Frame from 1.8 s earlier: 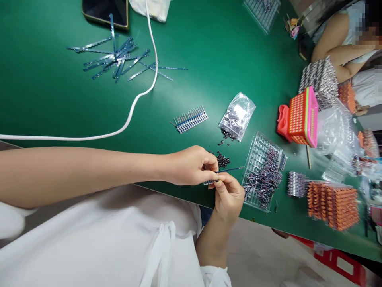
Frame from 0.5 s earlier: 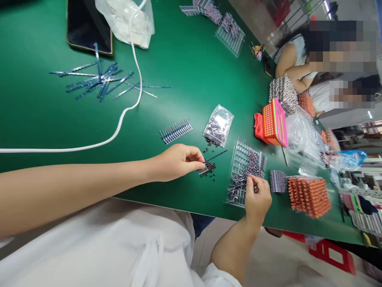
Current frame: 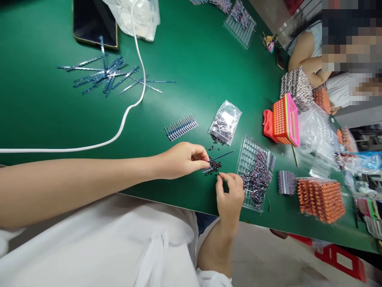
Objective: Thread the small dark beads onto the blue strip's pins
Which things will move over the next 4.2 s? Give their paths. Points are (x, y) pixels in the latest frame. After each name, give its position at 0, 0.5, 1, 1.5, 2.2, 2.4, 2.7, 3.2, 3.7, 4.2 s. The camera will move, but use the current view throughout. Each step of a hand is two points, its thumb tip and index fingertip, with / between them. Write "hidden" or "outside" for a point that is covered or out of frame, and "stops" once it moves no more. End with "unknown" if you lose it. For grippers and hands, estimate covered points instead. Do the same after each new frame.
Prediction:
blue strip with pins: (214, 160) (213, 162) (213, 162) (213, 163) (214, 162) (214, 162) (214, 162) (214, 167) (220, 176) (220, 178)
left hand: (211, 165)/(206, 167) (211, 166)/(206, 167) (210, 167)/(207, 168) (210, 168)/(207, 168) (210, 167)/(206, 168) (210, 168)/(207, 168) (209, 168)/(206, 169) (210, 171)/(208, 171) (214, 181)/(212, 180) (214, 182)/(213, 182)

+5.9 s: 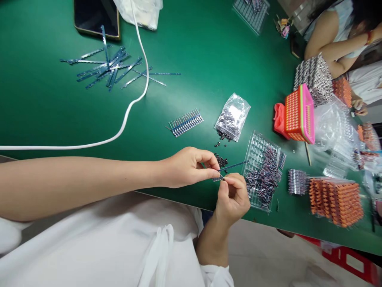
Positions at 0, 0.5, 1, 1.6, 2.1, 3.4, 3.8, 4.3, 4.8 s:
blue strip with pins: (224, 170) (224, 170) (222, 171) (221, 171) (221, 171) (222, 170) (222, 171) (220, 173) (218, 176)
left hand: (221, 175)/(217, 176) (219, 176)/(216, 176) (218, 178)/(212, 179) (218, 178)/(213, 180) (218, 178)/(213, 179) (219, 178)/(214, 178) (217, 179)/(212, 180) (215, 180)/(210, 183) (213, 182)/(210, 186)
right hand: (223, 180)/(224, 183) (222, 180)/(223, 182) (220, 183)/(220, 183) (222, 183)/(220, 183) (222, 183)/(220, 183) (224, 182)/(222, 183) (221, 182)/(220, 183) (217, 185)/(219, 181) (215, 187)/(216, 184)

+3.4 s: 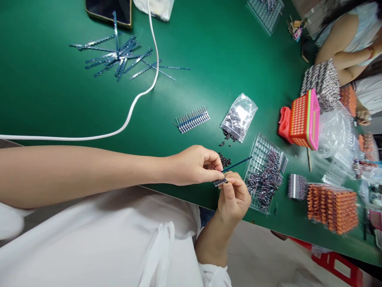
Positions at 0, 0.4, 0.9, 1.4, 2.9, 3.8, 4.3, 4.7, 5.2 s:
blue strip with pins: (227, 171) (226, 171) (224, 173) (222, 176) (228, 170) (228, 159) stops
left hand: (224, 178)/(218, 178) (222, 179)/(216, 179) (220, 180)/(215, 183) (217, 182)/(213, 185) (223, 177)/(222, 173) (224, 166)/(218, 167) stops
right hand: (228, 183)/(225, 184) (225, 183)/(224, 183) (221, 184)/(222, 181) (218, 187)/(220, 184) (224, 179)/(223, 177) (272, 189)/(271, 184) (233, 181)/(232, 175) (227, 175)/(225, 168) (225, 174)/(223, 168)

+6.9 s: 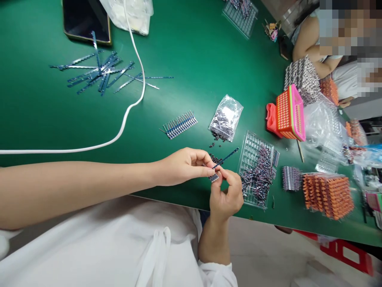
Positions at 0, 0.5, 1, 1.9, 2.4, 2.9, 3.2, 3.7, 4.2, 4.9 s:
blue strip with pins: (220, 163) (218, 161) (218, 164) (222, 173) (223, 176) (223, 188) (223, 190) (220, 164) stops
left hand: (216, 174)/(213, 172) (215, 173)/(211, 171) (215, 175)/(211, 172) (215, 180)/(213, 179) (212, 179)/(213, 180) (208, 181)/(211, 186) (208, 183)/(212, 188) (215, 171)/(212, 171) stops
right hand: (219, 174)/(221, 171) (217, 172)/(218, 169) (218, 172)/(218, 166) (219, 175)/(221, 175) (220, 176)/(221, 174) (221, 176)/(223, 174) (222, 176)/(224, 174) (219, 178)/(220, 178) (217, 178)/(217, 179) (217, 179)/(217, 179)

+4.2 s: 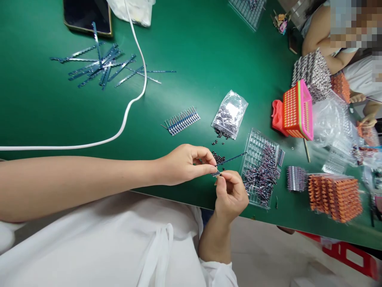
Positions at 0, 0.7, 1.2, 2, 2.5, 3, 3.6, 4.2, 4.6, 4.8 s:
blue strip with pins: (223, 163) (222, 165) (222, 165) (219, 167) (219, 167) (217, 169) (217, 171) (216, 172) (218, 167) (221, 164)
left hand: (218, 171)/(214, 171) (217, 170)/(214, 172) (216, 170)/(214, 172) (214, 175)/(209, 177) (214, 176)/(208, 177) (214, 175)/(209, 177) (212, 177)/(206, 181) (211, 178)/(206, 182) (215, 175)/(209, 176) (216, 173)/(215, 168)
right hand: (220, 177)/(220, 177) (219, 178)/(219, 177) (219, 177)/(219, 177) (217, 180)/(215, 179) (216, 180)/(215, 179) (216, 180)/(216, 178) (213, 181)/(214, 179) (212, 180)/(212, 179) (215, 177)/(214, 176) (218, 175)/(217, 174)

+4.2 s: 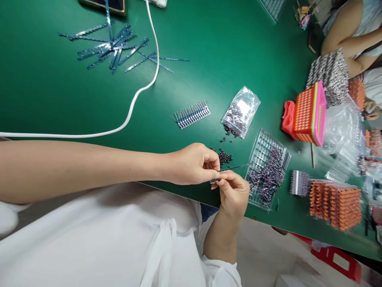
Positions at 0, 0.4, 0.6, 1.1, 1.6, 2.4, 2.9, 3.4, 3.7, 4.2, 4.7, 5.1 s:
blue strip with pins: (224, 171) (227, 166) (230, 163) (230, 171) (232, 155) (230, 152) (229, 153) (236, 167) (235, 171) (235, 176) (234, 183) (234, 180)
left hand: (219, 176)/(213, 180) (223, 174)/(217, 175) (225, 172)/(223, 167) (222, 174)/(218, 176) (224, 162)/(218, 162) (223, 157)/(219, 158) (223, 158)/(218, 159) (228, 174)/(226, 172) (227, 175)/(226, 174) (224, 175)/(225, 176) (221, 178)/(222, 181) (221, 177)/(223, 180)
right hand: (219, 179)/(219, 178) (222, 176)/(221, 174) (225, 174)/(224, 173) (226, 179)/(224, 177) (262, 184)/(263, 180) (226, 171)/(223, 165) (225, 168)/(222, 165) (228, 175)/(230, 173) (229, 175)/(231, 173) (228, 175)/(231, 175) stops

